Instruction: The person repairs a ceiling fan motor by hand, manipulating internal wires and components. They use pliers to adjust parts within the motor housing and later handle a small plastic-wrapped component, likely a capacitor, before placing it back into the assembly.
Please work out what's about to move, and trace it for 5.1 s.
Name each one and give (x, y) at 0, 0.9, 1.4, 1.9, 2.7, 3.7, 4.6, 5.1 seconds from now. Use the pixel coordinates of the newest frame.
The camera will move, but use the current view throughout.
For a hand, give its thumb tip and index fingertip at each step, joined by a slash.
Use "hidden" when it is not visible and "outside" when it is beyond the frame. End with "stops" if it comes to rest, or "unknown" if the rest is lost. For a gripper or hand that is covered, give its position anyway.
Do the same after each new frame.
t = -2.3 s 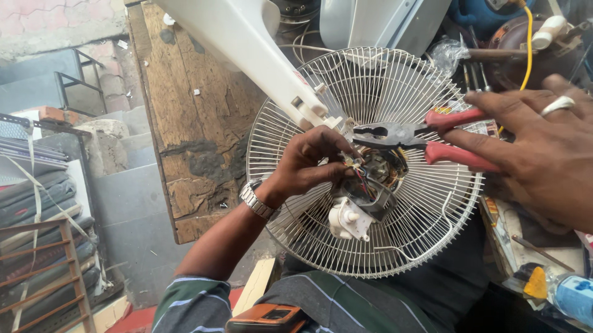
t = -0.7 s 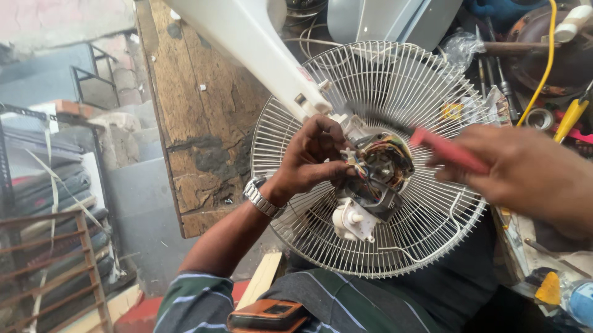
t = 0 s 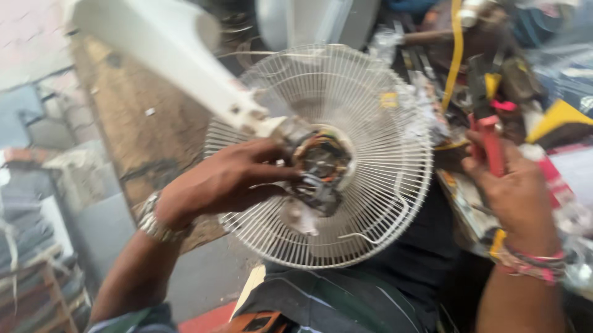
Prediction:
red-handled pliers: (485, 125) (510, 152) hidden hidden hidden (501, 194) stops
metal motor end cover with white gearbox: (309, 203) (308, 199) (308, 199) (308, 199) (308, 199) (308, 199) (308, 218) (303, 217)
left hand: (282, 195)/(300, 175) (190, 131)/(189, 131) (216, 147)/(209, 147) (218, 150)/(207, 144) (216, 147)/(207, 141) (274, 196)/(261, 168) (294, 204)/(296, 195) (307, 196)/(302, 174)
right hand: (468, 163)/(474, 139) (496, 159)/(506, 145) outside unknown

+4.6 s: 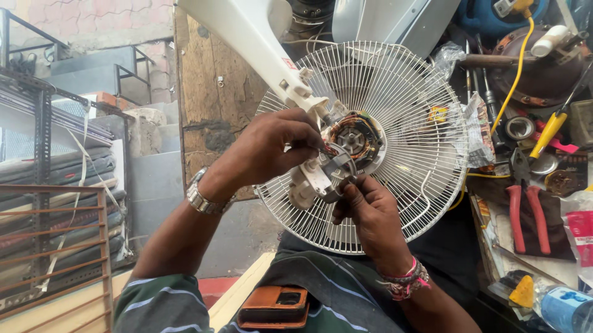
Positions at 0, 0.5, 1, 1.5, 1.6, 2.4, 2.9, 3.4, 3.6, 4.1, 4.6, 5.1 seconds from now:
metal motor end cover with white gearbox: (324, 178) (320, 178) (325, 175) (315, 164) (314, 163) (294, 142) (292, 138) (291, 131) (289, 129) (295, 122) (334, 119) (329, 127)
copper-wound motor stator with wires: (354, 140) (354, 140) (354, 140) (354, 140) (354, 140) (358, 129) (345, 134) (341, 136) (340, 139) (343, 138) (361, 139) (354, 140)
left hand: (314, 154)/(317, 146) (327, 152)/(325, 133) (325, 158)/(316, 153) (318, 151)/(317, 136) (320, 151)/(321, 124) (284, 128)/(285, 105) (290, 123)/(280, 89) (284, 106)/(278, 83) (283, 103)/(278, 81) (296, 118)/(284, 62) (345, 156)/(310, 50) (345, 170)/(302, 78)
right hand: (350, 186)/(339, 189) (344, 188)/(334, 187) (349, 182)/(340, 183) (339, 173)/(328, 173) (337, 167)/(326, 169) (327, 150)/(349, 137) (319, 135)/(322, 95) (324, 142)/(308, 117) (327, 132)/(331, 122) (336, 132)/(339, 118) (350, 135)/(377, 114) (366, 148)/(385, 118)

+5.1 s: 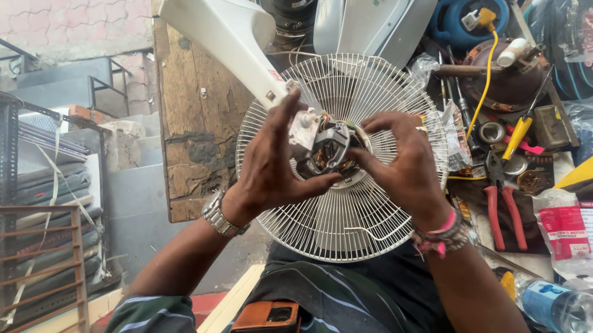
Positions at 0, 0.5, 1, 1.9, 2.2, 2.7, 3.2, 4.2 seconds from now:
metal motor end cover with white gearbox: (317, 141) (299, 140) (290, 138) (295, 133) (295, 135) (292, 135) (297, 140) (291, 137)
white plastic fan stand: (230, 48) (230, 48) (215, 50) (221, 40) (221, 42) (221, 42) (221, 42) (216, 54)
left hand: (335, 182)/(289, 96) (317, 178)/(260, 89) (308, 177)/(252, 86) (309, 176)/(252, 84) (307, 181)/(253, 80) (306, 179)/(248, 85) (312, 184)/(259, 89) (310, 177)/(252, 86)
right hand: (354, 159)/(370, 130) (320, 167)/(374, 127) (321, 169)/(366, 133) (329, 172)/(377, 125) (354, 179)/(352, 110) (320, 184)/(382, 112) (329, 181)/(371, 111) (353, 151)/(349, 149)

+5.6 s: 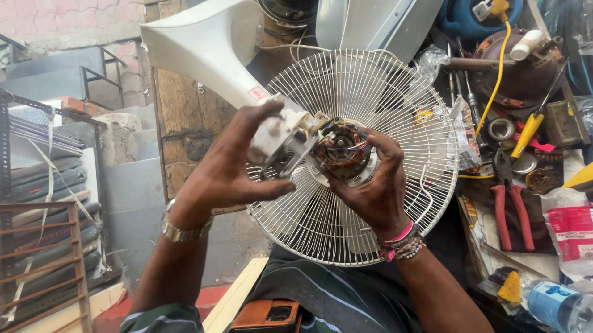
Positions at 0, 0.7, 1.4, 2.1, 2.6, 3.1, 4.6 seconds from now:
metal motor end cover with white gearbox: (282, 146) (310, 194) (310, 194) (310, 194) (310, 194) (310, 194) (307, 170)
left hand: (291, 190)/(277, 104) (338, 176)/(328, 122) (337, 165)/(329, 133) (325, 174)/(326, 163) (335, 155)/(332, 147) (343, 144)/(332, 132) (308, 180)/(268, 136)
right hand: (324, 174)/(371, 136) (321, 176)/(372, 137) (354, 181)/(346, 94) (335, 184)/(364, 113) (337, 181)/(361, 109) (338, 184)/(362, 110) (345, 145)/(336, 127)

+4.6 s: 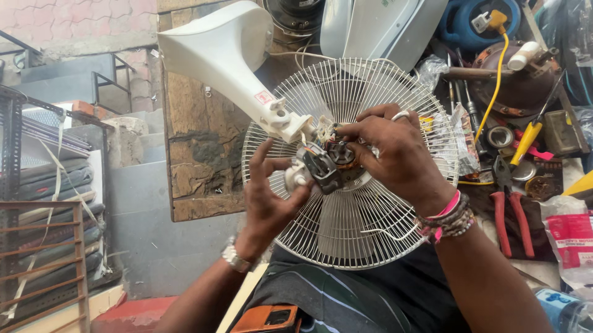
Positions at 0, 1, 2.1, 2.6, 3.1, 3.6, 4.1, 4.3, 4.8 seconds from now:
metal motor end cover with white gearbox: (312, 172) (292, 115) (350, 148) (343, 146) (342, 144) (346, 141) (325, 154) stops
left hand: (312, 183)/(274, 139) (310, 69)/(310, 79) (330, 153)/(320, 121) (311, 151)/(315, 134) (309, 131)/(309, 126) (318, 123)/(321, 117) (322, 118)/(326, 112) (321, 119)/(325, 110) (310, 121)/(313, 113)
right hand: (349, 150)/(341, 132) (339, 138)/(339, 104) (339, 183)/(360, 113) (343, 176)/(370, 116) (342, 181)/(364, 120) (357, 175)/(384, 130) (328, 187)/(354, 168) (349, 172)/(373, 144) (347, 124)/(336, 109)

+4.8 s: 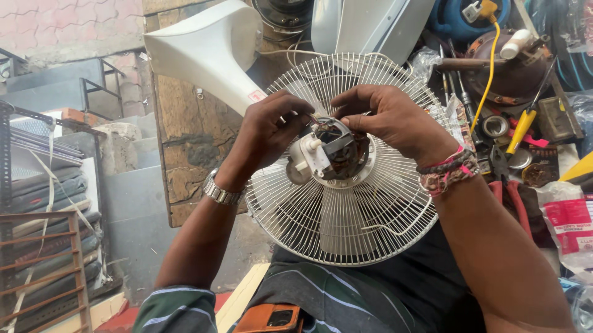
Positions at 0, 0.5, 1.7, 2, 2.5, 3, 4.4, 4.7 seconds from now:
left hand: (307, 120)/(310, 112) (314, 115)/(319, 107) (321, 170)/(311, 123) (322, 168)/(318, 117) (321, 168)/(306, 116) (315, 166)/(308, 113) (327, 140)/(305, 108) (322, 133)/(304, 101)
right hand: (344, 122)/(332, 107) (344, 120)/(336, 99) (345, 131)/(332, 113) (344, 147)/(328, 122) (332, 129)/(328, 111) (340, 158)/(317, 137) (352, 184)/(364, 107) (316, 182)/(379, 126)

